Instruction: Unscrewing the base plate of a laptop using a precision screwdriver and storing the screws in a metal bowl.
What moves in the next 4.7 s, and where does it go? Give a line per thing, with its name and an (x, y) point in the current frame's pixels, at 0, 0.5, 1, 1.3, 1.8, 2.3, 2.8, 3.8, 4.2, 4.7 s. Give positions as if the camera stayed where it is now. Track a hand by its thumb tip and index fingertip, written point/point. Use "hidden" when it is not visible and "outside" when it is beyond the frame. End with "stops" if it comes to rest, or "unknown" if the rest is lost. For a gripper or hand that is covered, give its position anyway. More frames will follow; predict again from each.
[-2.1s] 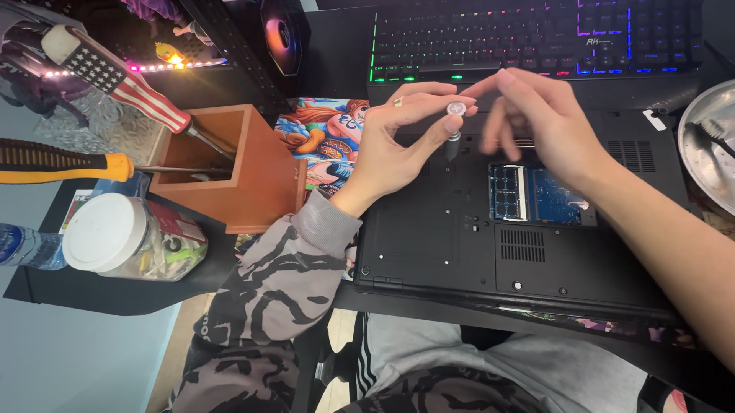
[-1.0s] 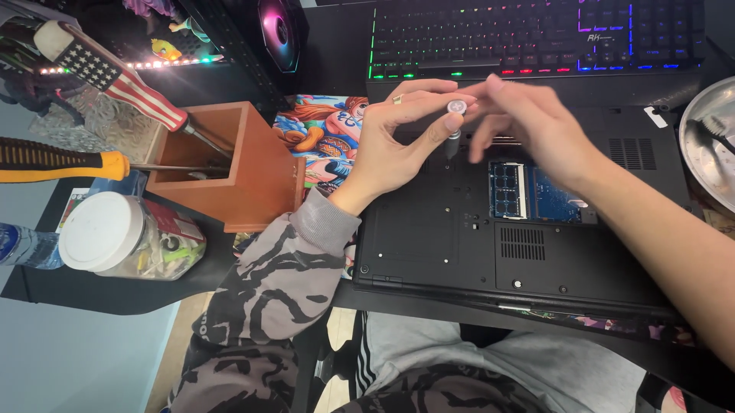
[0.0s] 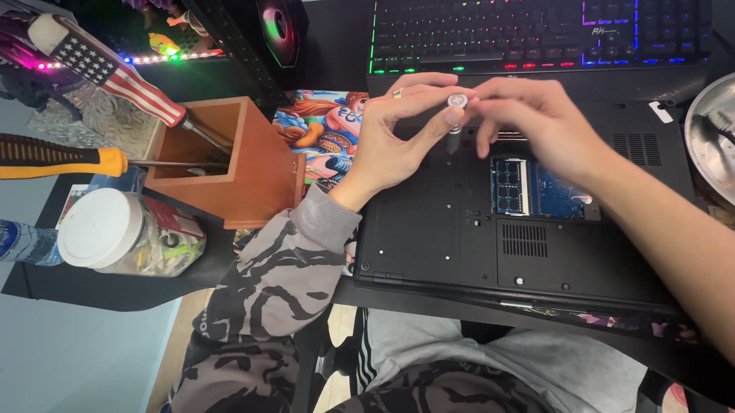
right hand: (484, 99)/(463, 121) (449, 153)/(481, 135) (501, 109)/(466, 90) (505, 90)/(471, 88) (463, 142)/(437, 123) (484, 102)/(448, 98) (490, 83)/(455, 96) (470, 136)/(446, 127) (487, 96)/(449, 97) (483, 123)/(466, 131)

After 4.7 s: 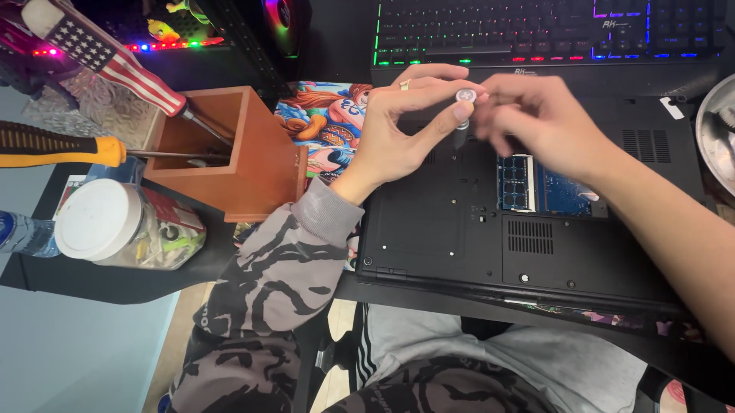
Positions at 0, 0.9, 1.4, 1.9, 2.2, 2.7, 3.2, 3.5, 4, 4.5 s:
silver precision screwdriver: (462, 122) (462, 122) (460, 122) (460, 122) (461, 120) (460, 122) (446, 127) (453, 116) (465, 119) (463, 122)
left hand: (466, 105)/(479, 95) (465, 104)/(482, 106) (463, 102)/(480, 107) (465, 102)/(482, 102) (468, 103)/(483, 98) (462, 100)/(488, 81) (473, 110)/(485, 99) (476, 110)/(470, 79) (476, 109)/(477, 64) (475, 115)/(470, 93)
right hand: (490, 117)/(473, 125) (448, 149)/(437, 94) (448, 152)/(460, 123) (468, 133)/(457, 119) (458, 147)/(451, 124) (455, 158)/(460, 143) (449, 158)/(457, 153) (446, 158)/(440, 113) (460, 143)/(461, 129) (449, 155)/(452, 139)

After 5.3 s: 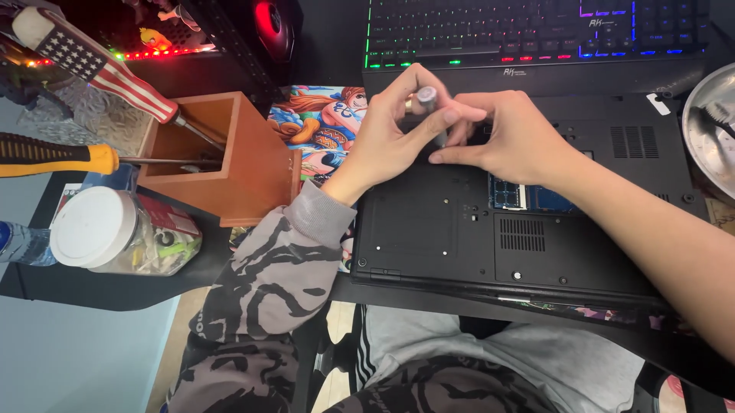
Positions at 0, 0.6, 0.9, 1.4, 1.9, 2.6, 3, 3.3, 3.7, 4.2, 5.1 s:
silver precision screwdriver: (435, 122) (453, 121) stops
left hand: (458, 109)/(445, 108) (453, 109)/(477, 99) (458, 118)/(470, 106) (459, 117)/(471, 102) (457, 113)/(463, 109) (458, 116)/(472, 116) (458, 111)/(474, 110) (460, 109)/(473, 110) (461, 114)/(468, 110) (461, 112)/(464, 116) (458, 109)/(474, 104)
right hand: (433, 159)/(450, 149) (437, 161)/(450, 156) (435, 163)/(443, 148) (437, 159)/(438, 136) (429, 157)/(458, 148) (435, 158)/(437, 139) (435, 163)/(442, 143) (429, 158)/(449, 139) stops

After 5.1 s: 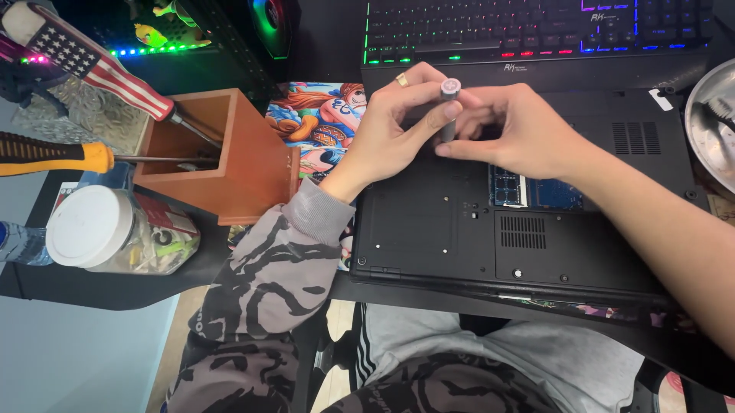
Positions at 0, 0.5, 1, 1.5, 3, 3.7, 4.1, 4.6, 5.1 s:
silver precision screwdriver: (448, 116) (450, 114) (448, 113) (449, 114) (447, 114) (451, 113) (450, 113) (448, 115) (381, 57)
left hand: (457, 106)/(474, 101) (459, 106)/(476, 91) (461, 105)/(462, 95) (458, 104)/(466, 105) (457, 102)/(468, 80) (456, 104)/(468, 95) (458, 103)/(474, 93) (456, 101)/(474, 85) (376, 36)/(385, 27)
right hand: (438, 154)/(447, 137) (435, 155)/(445, 137) (433, 154)/(456, 134) (436, 154)/(449, 137) (434, 153)/(454, 140) (440, 153)/(443, 135) (439, 153)/(443, 136) (433, 153)/(451, 137) (495, 51)/(481, 85)

